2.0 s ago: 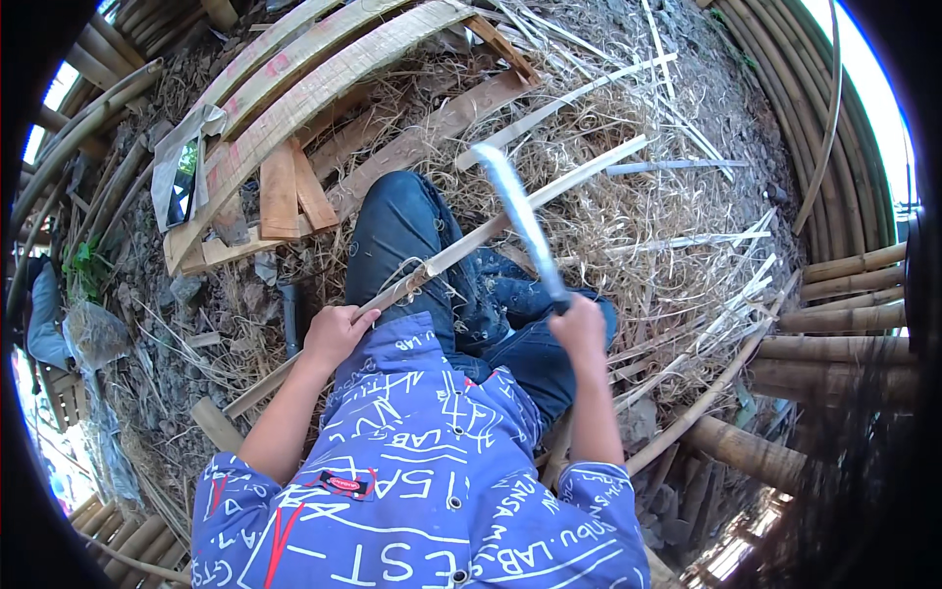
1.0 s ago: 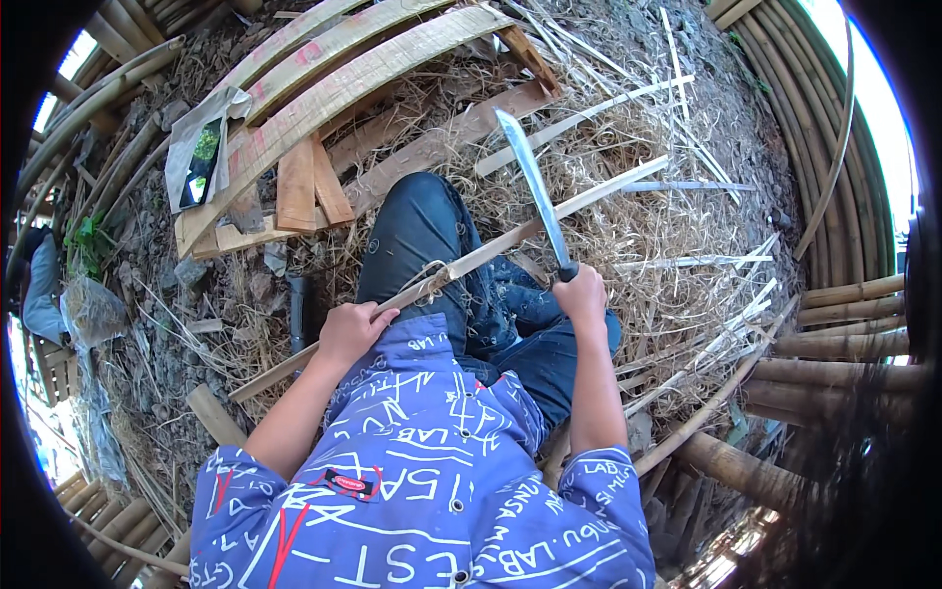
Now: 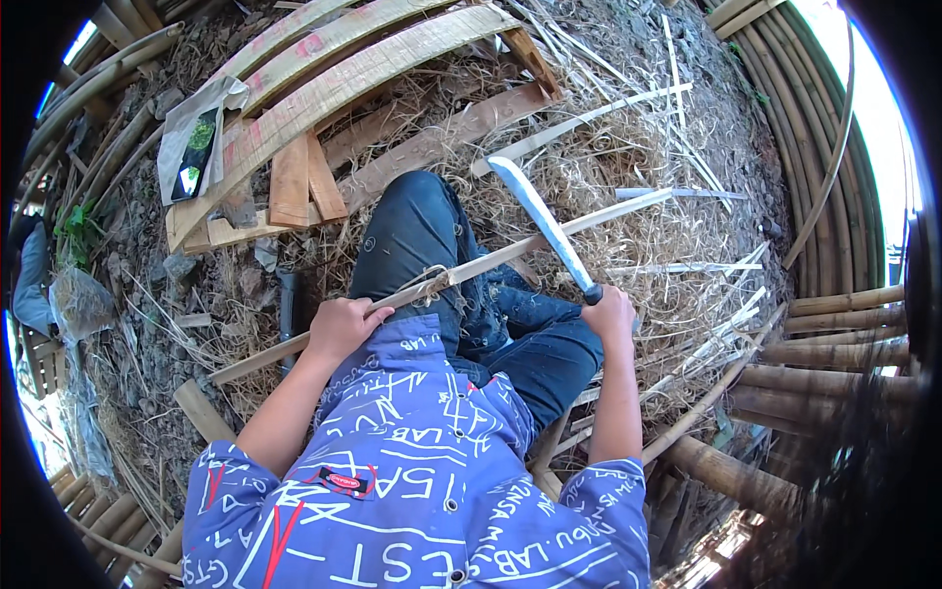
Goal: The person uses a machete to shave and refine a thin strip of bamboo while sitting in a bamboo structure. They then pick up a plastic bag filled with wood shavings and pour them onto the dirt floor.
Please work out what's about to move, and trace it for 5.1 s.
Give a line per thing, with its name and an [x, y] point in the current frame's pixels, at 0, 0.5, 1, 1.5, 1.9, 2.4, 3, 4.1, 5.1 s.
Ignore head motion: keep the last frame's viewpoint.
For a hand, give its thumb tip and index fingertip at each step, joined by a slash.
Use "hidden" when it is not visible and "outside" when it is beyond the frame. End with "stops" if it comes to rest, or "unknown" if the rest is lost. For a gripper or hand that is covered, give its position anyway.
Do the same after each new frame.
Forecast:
machete with dark handle: [552, 230] [462, 244] [486, 234] [543, 207] [598, 212] [560, 216] [594, 212] [573, 213] [660, 202]
long thin bamboo strip: [449, 277] [455, 270] [465, 272] [471, 266] [466, 270] [479, 259] [495, 254] [493, 241] [503, 264]
left hand: [389, 309]/[363, 314] [386, 314]/[363, 317] [385, 314]/[360, 319] [383, 311]/[358, 316] [384, 313]/[357, 320] [373, 315]/[347, 323] stops
right hand: [592, 300]/[595, 295] [519, 302]/[526, 289] [534, 300]/[542, 289] [568, 293]/[575, 288] [614, 287]/[619, 285] [592, 287]/[599, 285] [618, 285]/[622, 281] [616, 280]/[620, 273] [659, 276]/[663, 274]

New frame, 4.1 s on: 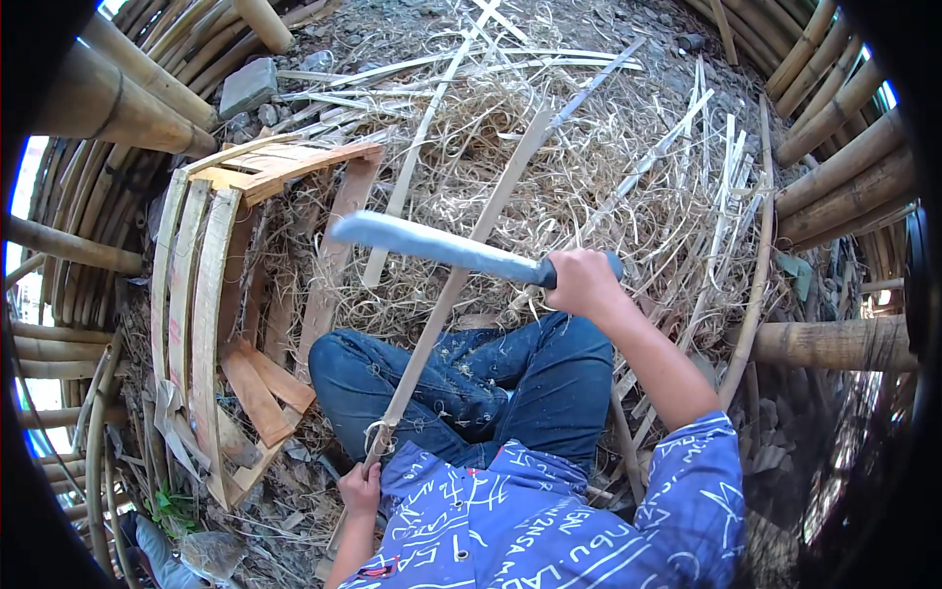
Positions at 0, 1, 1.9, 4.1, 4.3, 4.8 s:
machete with dark handle: [464, 253] [545, 151] [598, 142] [449, 311] [467, 307] [419, 340]
long thin bamboo strip: [437, 317] [459, 332] [462, 335] [412, 390] [415, 391] [417, 377]
left hand: [378, 457]/[370, 471] [382, 456]/[371, 469] [381, 451]/[371, 460] [378, 439]/[370, 455] stops
right hand: [557, 278]/[559, 263] [604, 228]/[610, 218] [637, 216]/[647, 213] [523, 360]/[532, 351] [536, 352]/[547, 344] [496, 374]/[501, 358]

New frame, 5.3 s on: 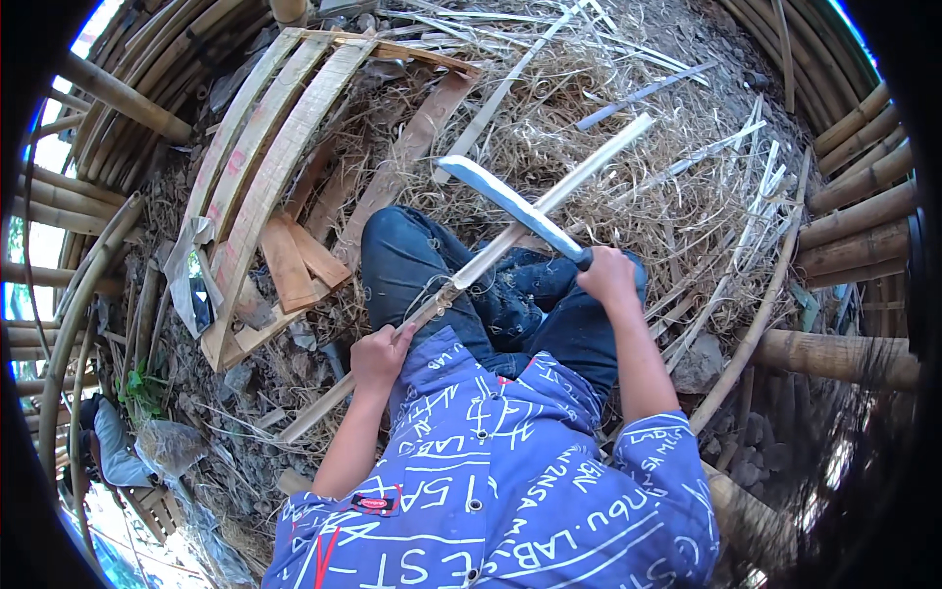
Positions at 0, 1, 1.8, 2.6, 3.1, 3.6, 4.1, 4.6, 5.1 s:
machete with dark handle: [527, 214] [488, 235] [554, 207] [522, 199] [560, 187] [572, 172] [571, 178] [511, 217] [525, 200]
long thin bamboo strip: [471, 271] [480, 268] [489, 262] [489, 250] [487, 258] [491, 260] [485, 262] [489, 255] [491, 251]
right hand: [581, 266]/[589, 259] [562, 271]/[570, 262] [602, 258]/[608, 252] [573, 264]/[580, 257] [604, 245]/[609, 239] [615, 231]/[620, 226] [618, 230]/[624, 225] [585, 254]/[588, 244] [593, 251]/[597, 244]

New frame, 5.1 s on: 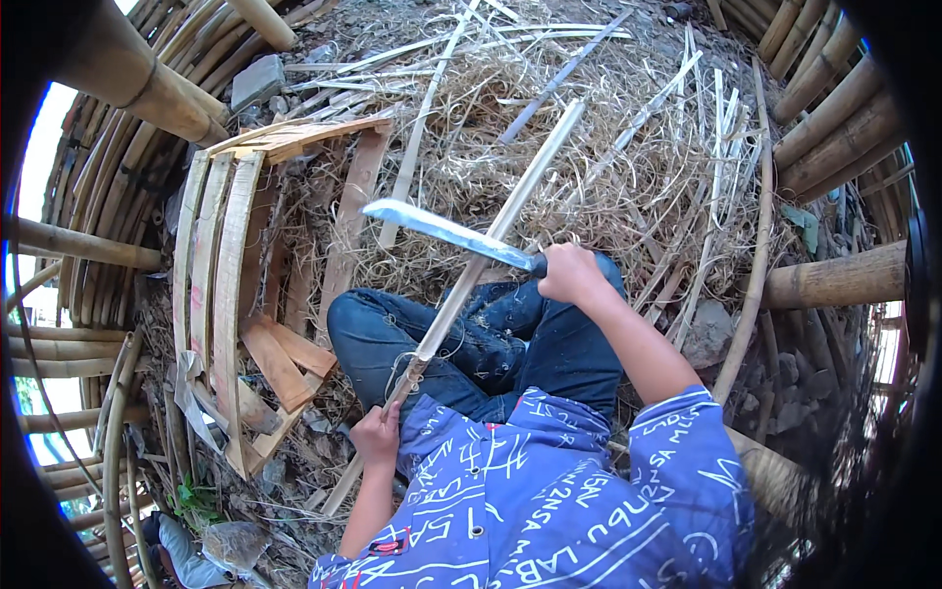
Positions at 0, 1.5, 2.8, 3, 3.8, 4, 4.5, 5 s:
machete with dark handle: [471, 240] [537, 140] [599, 83] [507, 159] [431, 284] [469, 221] [397, 316] [474, 194]
long thin bamboo strip: [456, 299] [483, 305] [483, 301] [455, 294] [428, 321] [432, 320] [438, 302] [443, 303]
right hand: [555, 269]/[559, 258] [594, 193]/[599, 189] [630, 152]/[637, 155] [579, 222]/[588, 214] [509, 300]/[514, 285] [539, 263]/[549, 252] [479, 333]/[485, 319] [532, 258]/[543, 251]

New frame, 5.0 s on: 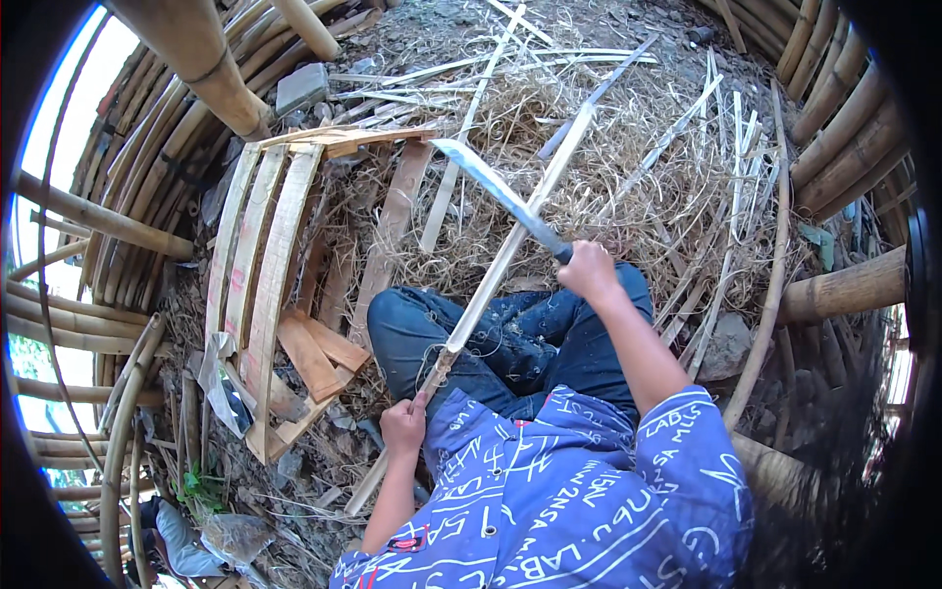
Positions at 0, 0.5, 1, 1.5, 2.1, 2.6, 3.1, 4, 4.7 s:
machete with dark handle: [511, 202] [481, 230] [526, 172] [590, 121] [535, 181] [507, 218] [555, 147] [613, 120] [584, 230]
long thin bamboo strip: [477, 305] [466, 293] [469, 297] [480, 304] [480, 300] [485, 281] [485, 285] [430, 238] [447, 258]
right hand: [563, 263]/[573, 257] [562, 249]/[566, 238] [592, 203]/[598, 193] [630, 170]/[640, 165] [599, 217]/[605, 207] [588, 242]/[594, 234] [615, 195]/[619, 187] [624, 177]/[631, 185] [578, 292]/[587, 294]

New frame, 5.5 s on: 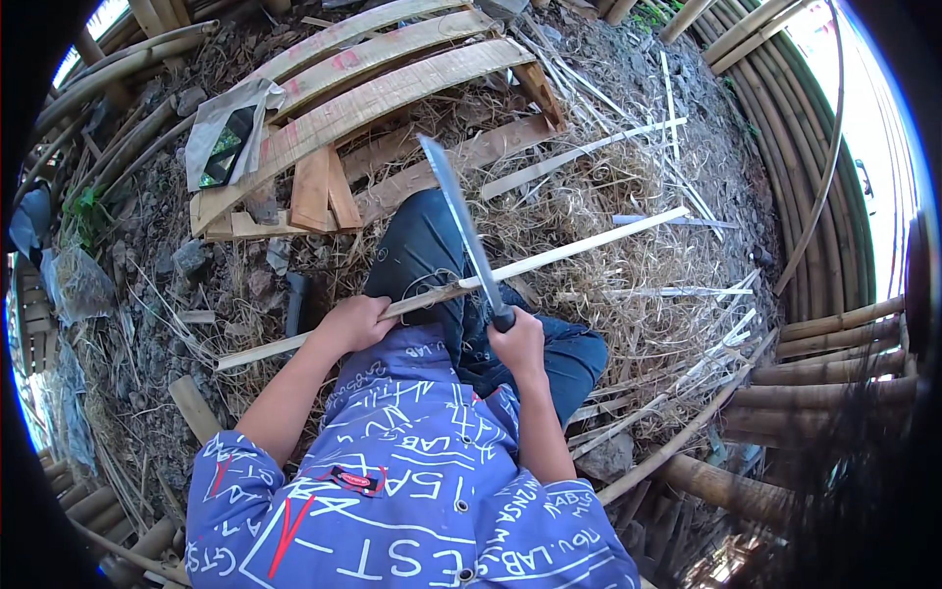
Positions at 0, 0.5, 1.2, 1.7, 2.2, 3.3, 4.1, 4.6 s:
machete with dark handle: [468, 233] [502, 250] [586, 245] [518, 244] [515, 239] [621, 258] [621, 245] [618, 218]
long thin bamboo strip: [459, 287] [452, 290] [459, 287] [469, 276] [494, 267] [504, 273] [497, 260] [483, 249]
left hand: [397, 317]/[381, 313] [397, 316]/[385, 313] [387, 317]/[375, 314] [384, 314]/[369, 312] [382, 314]/[365, 311] [390, 311]/[372, 307] [380, 308]/[362, 308] [371, 308]/[354, 310]
right hand: [495, 318]/[503, 316] [528, 316]/[537, 313] [577, 316]/[583, 317] [550, 304]/[557, 301] [531, 315]/[538, 311] [614, 317]/[622, 316] [619, 300]/[626, 300] [618, 283]/[623, 281]

